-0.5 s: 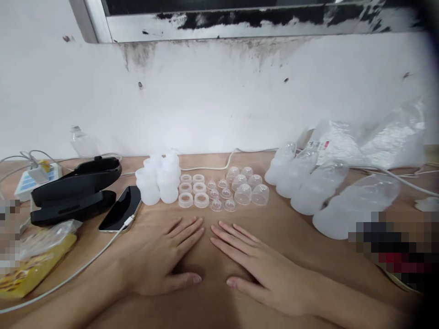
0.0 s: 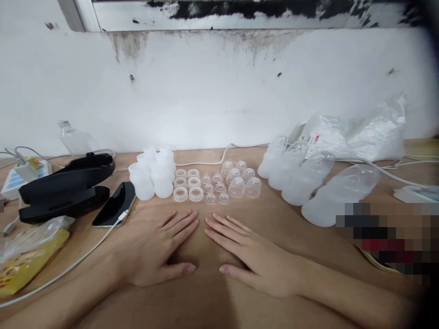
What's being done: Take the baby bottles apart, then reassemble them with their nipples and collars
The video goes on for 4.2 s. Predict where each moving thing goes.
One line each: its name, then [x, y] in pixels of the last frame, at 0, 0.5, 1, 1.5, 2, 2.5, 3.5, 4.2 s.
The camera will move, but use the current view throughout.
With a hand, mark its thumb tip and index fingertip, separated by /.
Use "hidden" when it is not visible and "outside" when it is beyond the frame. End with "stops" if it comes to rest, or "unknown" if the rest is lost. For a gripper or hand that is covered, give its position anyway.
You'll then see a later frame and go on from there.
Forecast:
translucent screw collar: [196, 194] [196, 194] [196, 194] [196, 217] [197, 216] [202, 214] [204, 217] [209, 220]
clear silicone nipple: [224, 197] [224, 197] [224, 197] [225, 197] [220, 213] [217, 217] [205, 216] [209, 219]
left hand: [190, 270]/[201, 220] [191, 271]/[201, 221] [191, 267]/[201, 218] [199, 224]/[204, 214] [198, 223]/[202, 206] [202, 222]/[205, 209] [202, 226]/[207, 206] [207, 216]/[208, 220]
right hand: [225, 273]/[206, 231] [224, 274]/[206, 232] [222, 256]/[210, 218] [223, 200]/[224, 197] [221, 219]/[219, 209] [223, 219]/[217, 211] [217, 221]/[206, 202] [212, 215]/[203, 213]

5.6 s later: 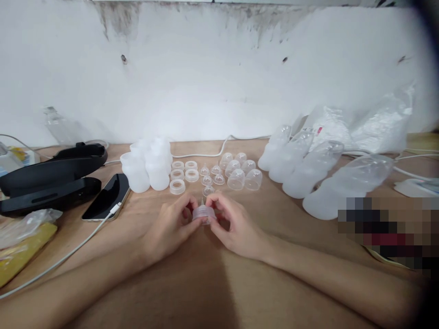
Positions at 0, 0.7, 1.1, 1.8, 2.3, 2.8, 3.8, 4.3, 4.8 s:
translucent screw collar: [203, 216] [202, 212] [203, 210] [203, 208] [208, 215] [214, 212] [225, 194] [224, 196] [225, 201]
clear silicone nipple: [203, 208] [202, 203] [203, 203] [204, 207] [214, 207] [220, 206] [227, 193] [226, 195] [235, 200]
frosted baby bottle body: [136, 173] [136, 173] [136, 173] [136, 173] [136, 173] [126, 176] [189, 194] [190, 196] [191, 200]
left hand: [203, 217]/[197, 214] [195, 217]/[196, 211] [200, 210]/[198, 210] [195, 207]/[197, 209] [167, 180]/[167, 166] [138, 173]/[124, 155] [185, 206]/[185, 193] [187, 207]/[187, 195] unknown
right hand: [210, 219]/[207, 212] [212, 216]/[206, 205] [209, 208]/[210, 202] [207, 207]/[207, 192] [214, 222]/[209, 189] [220, 215]/[214, 190] [232, 188]/[221, 184] [231, 188]/[220, 186] [226, 216]/[224, 192]

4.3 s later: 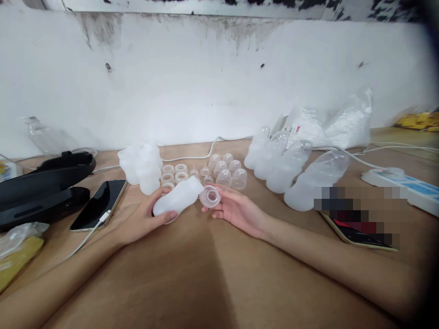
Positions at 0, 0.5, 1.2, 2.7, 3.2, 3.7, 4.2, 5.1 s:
translucent screw collar: [210, 196] [210, 201] [211, 207] [210, 213] [196, 187] [189, 181] [189, 181] [206, 207]
clear silicone nipple: [212, 196] [218, 199] [220, 207] [219, 212] [201, 182] [195, 174] [195, 174] [214, 203]
frosted baby bottle body: [178, 198] [179, 203] [181, 210] [184, 218] [176, 206] [171, 201] [169, 201] [180, 219]
clear dome bottle cap: [239, 179] [239, 179] [239, 179] [239, 179] [239, 179] [235, 172] [212, 189] [216, 203]
right hand: [216, 189]/[206, 187] [211, 216]/[208, 193] [206, 218]/[204, 195] [206, 225]/[201, 202] [242, 170]/[241, 165] [234, 177]/[236, 167] [223, 186]/[214, 185] [217, 207]/[208, 193]

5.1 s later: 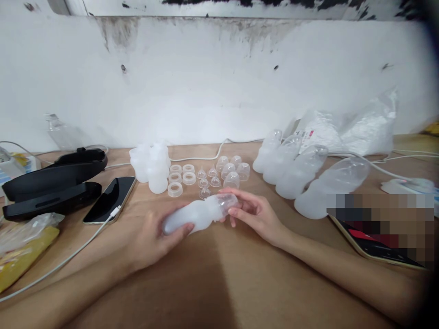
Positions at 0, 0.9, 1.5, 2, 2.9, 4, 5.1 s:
translucent screw collar: [215, 208] [259, 173] hidden hidden [268, 149] stops
clear silicone nipple: [224, 205] [270, 163] hidden hidden [274, 139] stops
frosted baby bottle body: [189, 218] [230, 199] [265, 170] [259, 164] stops
clear dome bottle cap: [226, 205] [271, 161] [273, 140] [268, 140] [274, 138] stops
translucent screw collar: [175, 189] [175, 189] [175, 189] [175, 189] [175, 189] [185, 211] [195, 204]
clear silicone nipple: [204, 193] [204, 193] [204, 193] [204, 193] [204, 193] [206, 191] [198, 202]
left hand: [192, 223]/[194, 208] [192, 223]/[190, 194] [189, 216]/[195, 204] [190, 217]/[196, 210] [195, 267]/[204, 217] [190, 211]/[193, 194] [197, 212]/[192, 196]
right hand: [226, 209]/[217, 195] [264, 176]/[250, 164] [268, 151]/[273, 150] [261, 143]/[267, 132] [223, 261]/[204, 221] [210, 196]/[205, 188] [211, 205]/[192, 197]

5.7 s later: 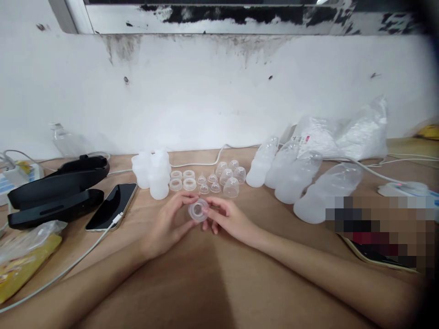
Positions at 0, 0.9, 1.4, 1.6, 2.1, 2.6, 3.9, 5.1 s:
translucent screw collar: [198, 210] [197, 214] [200, 211] [198, 214] [199, 213] [201, 219] [211, 218] [220, 197]
clear silicone nipple: [199, 209] [197, 208] [199, 207] [197, 208] [199, 212] [201, 216] [217, 214] [222, 197]
frosted baby bottle body: [158, 181] [158, 181] [158, 181] [158, 181] [158, 181] [158, 181] [158, 181] [184, 197]
left hand: [197, 220]/[200, 202] [198, 216]/[194, 213] [198, 214]/[195, 212] [197, 217]/[194, 214] [199, 211]/[195, 212] [198, 213]/[196, 216] [175, 192]/[164, 171] [186, 207]/[187, 191]
right hand: [202, 207]/[195, 203] [204, 218]/[201, 210] [208, 213]/[205, 211] [205, 217]/[203, 211] [202, 209]/[202, 208] [203, 212]/[204, 216] [214, 219]/[210, 195] [226, 194]/[221, 190]

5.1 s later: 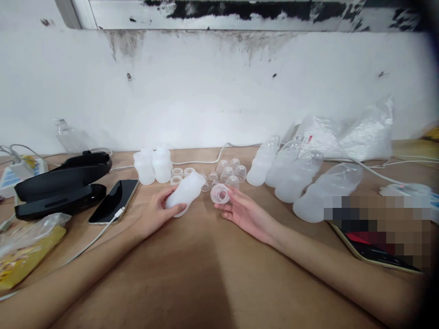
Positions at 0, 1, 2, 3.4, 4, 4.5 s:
translucent screw collar: [219, 194] [216, 210] [215, 211] [223, 203] [221, 210] [224, 219]
clear silicone nipple: [222, 194] [225, 208] [225, 211] [232, 203] [231, 210] [232, 221]
frosted baby bottle body: [185, 194] [189, 215] hidden [194, 204] [192, 217] [195, 217]
left hand: [186, 203]/[187, 188] [187, 227]/[194, 204] unknown
right hand: [226, 192]/[221, 188] [217, 222]/[211, 200] [215, 222]/[212, 202] [221, 205]/[212, 196] [218, 219]/[212, 199] [215, 203]/[209, 222]

